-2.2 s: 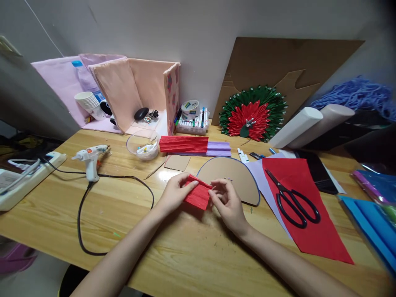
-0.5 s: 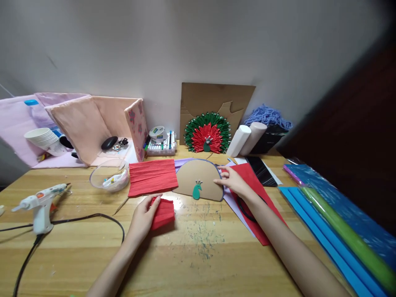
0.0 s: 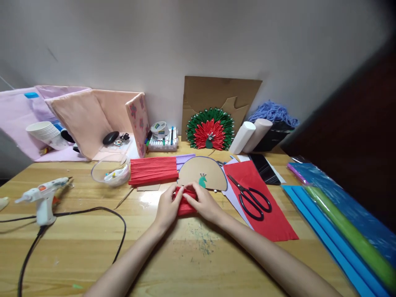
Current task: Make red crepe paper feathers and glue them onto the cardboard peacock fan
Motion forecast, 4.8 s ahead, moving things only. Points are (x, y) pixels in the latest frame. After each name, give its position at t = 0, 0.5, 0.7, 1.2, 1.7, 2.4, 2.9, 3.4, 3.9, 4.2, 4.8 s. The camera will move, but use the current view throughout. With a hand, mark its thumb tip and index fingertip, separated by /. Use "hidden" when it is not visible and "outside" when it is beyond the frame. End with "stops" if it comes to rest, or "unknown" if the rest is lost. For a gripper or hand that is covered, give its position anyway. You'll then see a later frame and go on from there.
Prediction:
left hand: (184, 187)/(187, 190) (186, 194)/(187, 186) (185, 195)/(185, 183) (182, 195)/(183, 185) (182, 194)/(184, 190) (184, 196)/(184, 195) (186, 199)/(186, 197) (185, 204)/(190, 201) (184, 197)/(185, 209) (183, 193)/(183, 203) (182, 192)/(183, 199)
right hand: (186, 194)/(184, 189) (192, 191)/(191, 191) (190, 193)/(189, 191) (188, 197)/(189, 195) (188, 198)/(188, 199) (192, 191)/(191, 195) (192, 191)/(192, 194) (197, 187)/(197, 187) (195, 189)/(196, 189) (190, 194)/(192, 194) (190, 192)/(191, 196)

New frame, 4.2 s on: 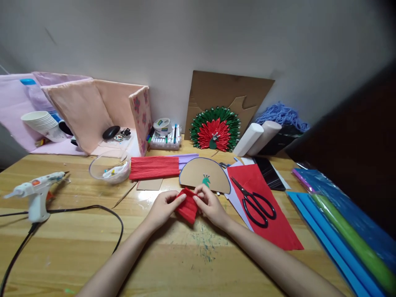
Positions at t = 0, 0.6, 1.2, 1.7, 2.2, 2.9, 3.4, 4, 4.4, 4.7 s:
small folded red crepe paper: (187, 206) (186, 210) (185, 213) (185, 214) (185, 206) (188, 205) (189, 202) (193, 196) (195, 197) (197, 200)
left hand: (187, 196)/(185, 205) (186, 195)/(186, 201) (186, 195)/(187, 198) (188, 198)/(190, 198) (184, 198)/(184, 205) (186, 201)/(185, 192) (185, 197)/(182, 188) (193, 202)/(187, 201) (193, 203)/(189, 198) (190, 206)/(189, 205)
right hand: (193, 196)/(195, 197) (194, 194)/(194, 199) (194, 196)/(195, 198) (194, 197)/(195, 200) (194, 206)/(192, 206) (194, 206)/(191, 200) (193, 200)/(191, 192) (191, 202)/(192, 192) (191, 205)/(192, 198) (191, 206)/(198, 205)

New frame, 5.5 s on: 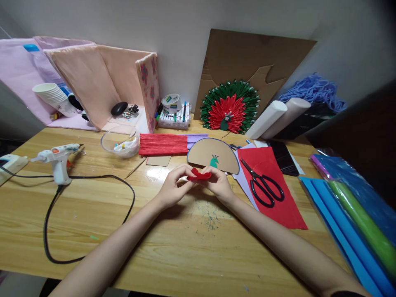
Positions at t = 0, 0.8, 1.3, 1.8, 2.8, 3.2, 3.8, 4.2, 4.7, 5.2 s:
small folded red crepe paper: (200, 175) (198, 184) (195, 188) (196, 188) (189, 182) (189, 180) (192, 180) (192, 179) stops
left hand: (197, 181)/(195, 183) (194, 179)/(193, 179) (196, 178)/(190, 182) (195, 179)/(188, 182) (189, 172)/(190, 167) (189, 171)/(190, 171) (195, 176)/(193, 170) (193, 177)/(191, 176) (192, 174)/(187, 170) (190, 172)/(189, 173)
right hand: (198, 182)/(204, 180) (196, 184)/(199, 171) (196, 181)/(200, 178) (196, 180)/(201, 176) (196, 181)/(199, 174) (195, 181)/(197, 172) (195, 178)/(197, 175) (198, 175)/(198, 174) (199, 173)/(204, 175) (201, 171)/(205, 175)

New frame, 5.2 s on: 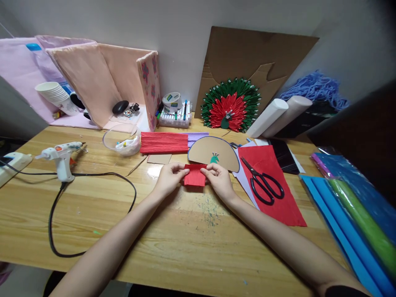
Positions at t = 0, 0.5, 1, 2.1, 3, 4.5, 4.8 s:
semicircular cardboard peacock fan: (213, 153) (213, 153) (213, 153) (213, 153) (215, 141) stops
left hand: (191, 170)/(189, 171) (192, 169)/(193, 176) (191, 167)/(194, 172) (192, 179)/(198, 178) (191, 180)/(203, 174) (193, 179)/(203, 176) (194, 178)/(201, 179)
right hand: (201, 169)/(206, 172) (202, 168)/(206, 173) (198, 169)/(194, 170) (200, 178)/(201, 180) (226, 159)/(219, 156) (214, 165)/(215, 164) (218, 180)/(219, 179)

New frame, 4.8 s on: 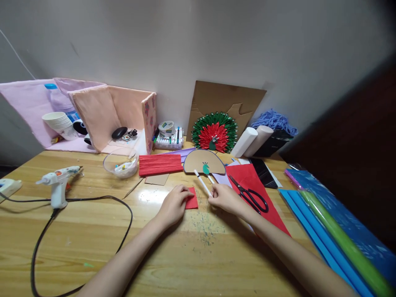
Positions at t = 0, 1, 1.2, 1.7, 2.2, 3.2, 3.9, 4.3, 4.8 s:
white marker pen: (204, 184) (215, 190) (214, 197) (211, 200) stops
blue and black marker pen: hidden hidden hidden hidden hidden (155, 141) (205, 183) (215, 188) (221, 219)
left hand: (189, 197)/(196, 197) (191, 200)/(193, 197) (190, 199)/(194, 197) (190, 200)/(194, 198) (190, 202)/(193, 198) (190, 199)/(192, 199) (191, 196)/(195, 195) (195, 202)/(198, 204) (186, 188)/(192, 195)
right hand: (211, 198)/(212, 197) (202, 189)/(201, 191) (210, 187)/(203, 189) (173, 147)/(176, 144) (169, 143)/(168, 143) (156, 145)/(158, 147) (188, 189)/(189, 187) (194, 193)/(184, 186) (202, 204)/(195, 206)

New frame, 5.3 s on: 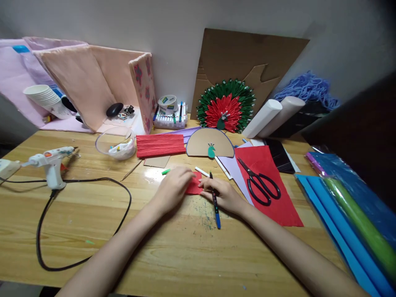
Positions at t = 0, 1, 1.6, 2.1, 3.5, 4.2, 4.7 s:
blue and black marker pen: (215, 202) (226, 179) (224, 179) (222, 178) (225, 181) stops
left hand: (191, 180)/(196, 177) (195, 187)/(203, 184) stops

